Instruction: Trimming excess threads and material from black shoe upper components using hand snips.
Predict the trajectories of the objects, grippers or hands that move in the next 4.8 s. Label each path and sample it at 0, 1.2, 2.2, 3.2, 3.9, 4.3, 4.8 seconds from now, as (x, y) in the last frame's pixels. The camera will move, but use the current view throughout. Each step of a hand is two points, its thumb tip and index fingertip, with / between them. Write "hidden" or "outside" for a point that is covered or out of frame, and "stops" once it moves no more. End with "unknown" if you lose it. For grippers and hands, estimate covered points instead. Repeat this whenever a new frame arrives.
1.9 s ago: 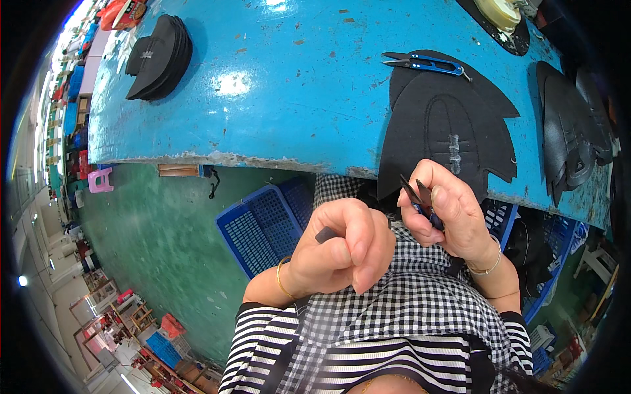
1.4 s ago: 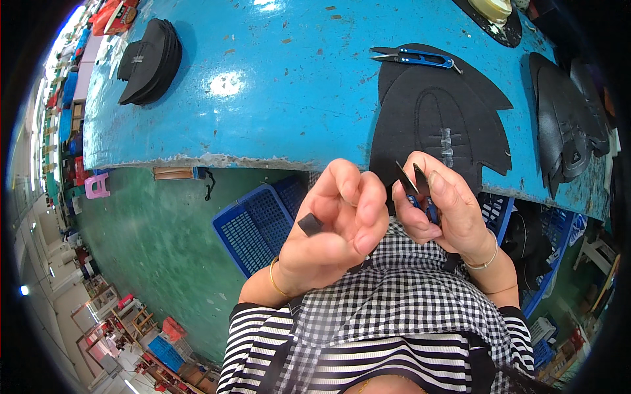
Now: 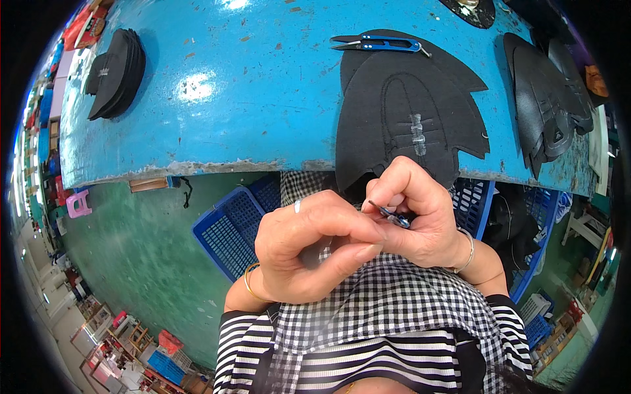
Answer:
blue thread snips: (393, 216) (416, 215) (371, 218) (370, 224) (378, 234) stops
black webbing strip: (311, 256) (302, 234) (305, 227) (308, 232) (291, 252) (296, 255) (301, 258)
left hand: (371, 244)/(372, 230) (346, 222)/(343, 218) (336, 215)/(324, 211) (341, 230)/(324, 219) (338, 239)/(315, 235) (341, 246)/(321, 236) (349, 247)/(328, 239)
right hand: (359, 247)/(374, 211) (372, 234)/(388, 223) (372, 238)/(363, 203) (360, 248)/(365, 220) (361, 263)/(368, 227) (364, 273)/(369, 227) (367, 264)/(374, 228)

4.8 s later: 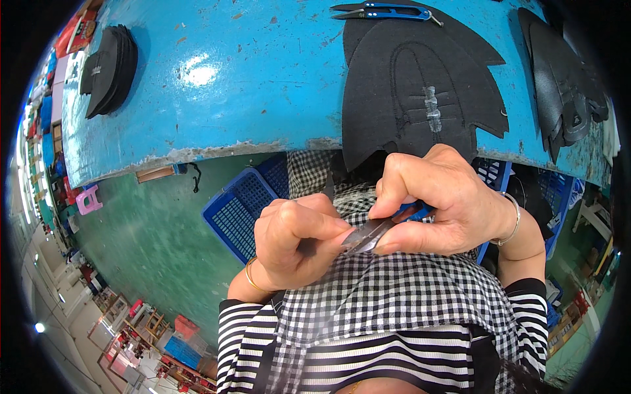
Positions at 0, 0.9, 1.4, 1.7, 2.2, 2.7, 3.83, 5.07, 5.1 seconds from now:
blue thread snips: (389, 224) (403, 231) (400, 227) (401, 223) (404, 227) (407, 226) (400, 196) (352, 202) (353, 195)
black webbing strip: (307, 247) (309, 264) (315, 265) (300, 257) (305, 266) hidden hidden (302, 203) (300, 204)
left hand: (360, 235)/(336, 226) (365, 244)/(339, 239) (367, 242)/(345, 238) (361, 242)/(329, 237) (367, 248)/(335, 240) (367, 249)/(344, 239) (295, 226)/(332, 237) (310, 225)/(327, 194) (308, 224)/(327, 194)
right hand: (380, 256)/(388, 214) (395, 261)/(408, 216) (392, 256)/(408, 215) (392, 254)/(403, 208) (395, 263)/(401, 219) (398, 263)/(406, 223) (385, 222)/(388, 187) (351, 249)/(342, 186) (358, 237)/(346, 178)

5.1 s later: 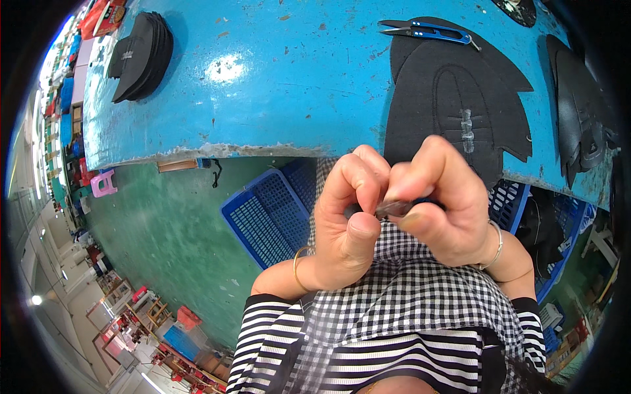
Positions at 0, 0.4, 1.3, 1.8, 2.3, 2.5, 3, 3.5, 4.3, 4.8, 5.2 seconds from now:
blue thread snips: (406, 207) (400, 220) (403, 224) (416, 230) (416, 231) (416, 229) (420, 231) (455, 175) (415, 202) (464, 155) (477, 141)
black webbing strip: (352, 211) (350, 212) (350, 221) (341, 227) (340, 231) (338, 232) (341, 235) hidden hidden (353, 228) (341, 219)
left hand: (365, 230)/(372, 203) (366, 225)/(375, 209) (372, 239)/(371, 220) (386, 247)/(365, 224) (388, 250)/(363, 223) (387, 250)/(361, 226) (393, 252)/(363, 228) (364, 219)/(379, 243) (370, 211)/(358, 273) (387, 262)/(369, 227) (374, 240)/(360, 215)
right hand: (411, 245)/(397, 191) (384, 265)/(392, 199) (393, 274)/(401, 214) (405, 283)/(408, 210) (403, 279)/(411, 217) (401, 275)/(411, 218) (405, 273)/(420, 221) (455, 185)/(447, 167) (417, 226)/(408, 189) (481, 116)/(437, 165) (501, 104)/(456, 126)

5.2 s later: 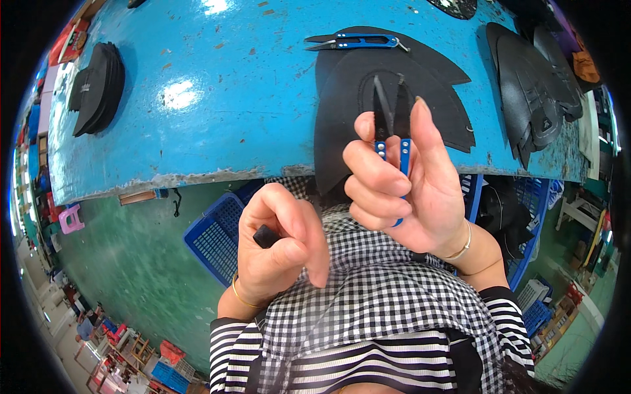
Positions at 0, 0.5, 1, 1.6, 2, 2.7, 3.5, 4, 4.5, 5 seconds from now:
blue thread snips: (392, 143) (402, 163) (385, 159) (405, 161) (399, 173) (403, 175) (360, 230) (358, 261) (349, 280) (423, 235)
black webbing strip: (265, 236) (270, 267) (252, 230) (257, 226) (245, 227) (331, 181) (315, 233) (301, 288) (302, 302) (341, 294)
left hand: (295, 252)/(287, 230) (358, 255)/(330, 226) (289, 189)/(284, 193) (325, 214)/(301, 193) (277, 197)/(287, 200) (330, 194)/(324, 168) (333, 274)/(308, 221) (317, 301)/(325, 285) (321, 309)/(315, 305) (311, 321)/(320, 316)
right hand: (420, 101)/(363, 132) (387, 165)/(365, 140) (381, 149)/(341, 130) (411, 150)/(373, 135) (408, 170)/(376, 166) (375, 184)/(373, 166) (328, 244)/(337, 236) (331, 279)/(336, 270) (323, 293)/(330, 280) (400, 241)/(400, 242)

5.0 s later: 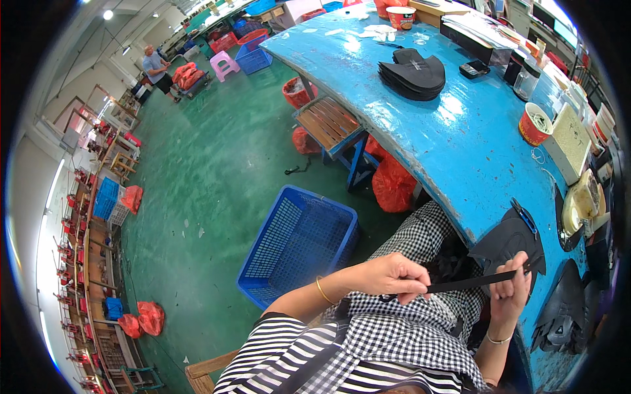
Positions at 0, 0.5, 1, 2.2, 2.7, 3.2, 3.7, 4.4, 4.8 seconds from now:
blue thread snips: (525, 268) (524, 280) (529, 274) hidden hidden (471, 333) (434, 380) hidden hidden
black webbing strip: (469, 283) (461, 280) (457, 281) (425, 270) (458, 265) (463, 298) hidden hidden hidden
left hand: (423, 292)/(423, 298) (412, 278)/(425, 268) (407, 288)/(406, 284) (300, 247)/(303, 253) (369, 240)/(372, 233) (456, 310)/(467, 306) (441, 354)/(444, 356) (420, 367)/(421, 368) (405, 361)/(404, 360)
right hand: (518, 265)/(513, 272) (519, 279)/(513, 283) (524, 270)/(518, 277) (567, 275)/(562, 274) (543, 276)/(539, 278) (468, 321)/(470, 318) (440, 369)/(439, 368) unknown

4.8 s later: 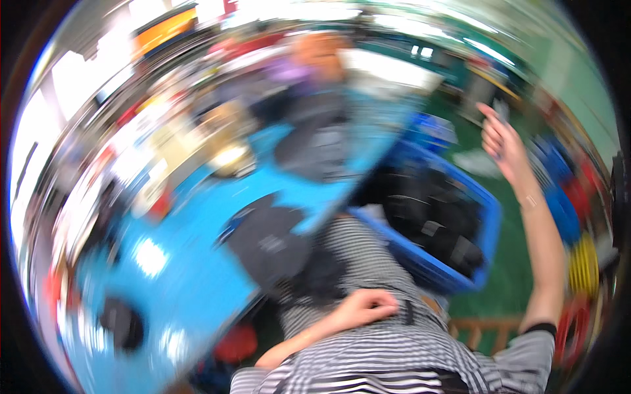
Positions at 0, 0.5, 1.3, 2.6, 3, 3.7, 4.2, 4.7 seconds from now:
blue thread snips: (500, 123) (291, 348) (317, 388) hidden (301, 189) (303, 197) (295, 229) (287, 225)
black webbing strip: hidden hidden hidden (287, 299) (227, 239) (253, 235) (268, 233) (268, 231)
left hand: (392, 310)/(392, 308) (364, 297)/(365, 296) (332, 333)/(327, 329) (280, 312)/(277, 311) (241, 241)/(237, 238) (279, 240)/(273, 239) (263, 235)/(258, 233) (263, 233)/(259, 230)
right hand: (494, 121)/(480, 113) (302, 354)/(266, 371) (323, 387)/outside (330, 230)/(328, 229) (302, 193)/(298, 189) (303, 203)/(306, 198) (302, 225)/(295, 220) (292, 220)/(285, 215)

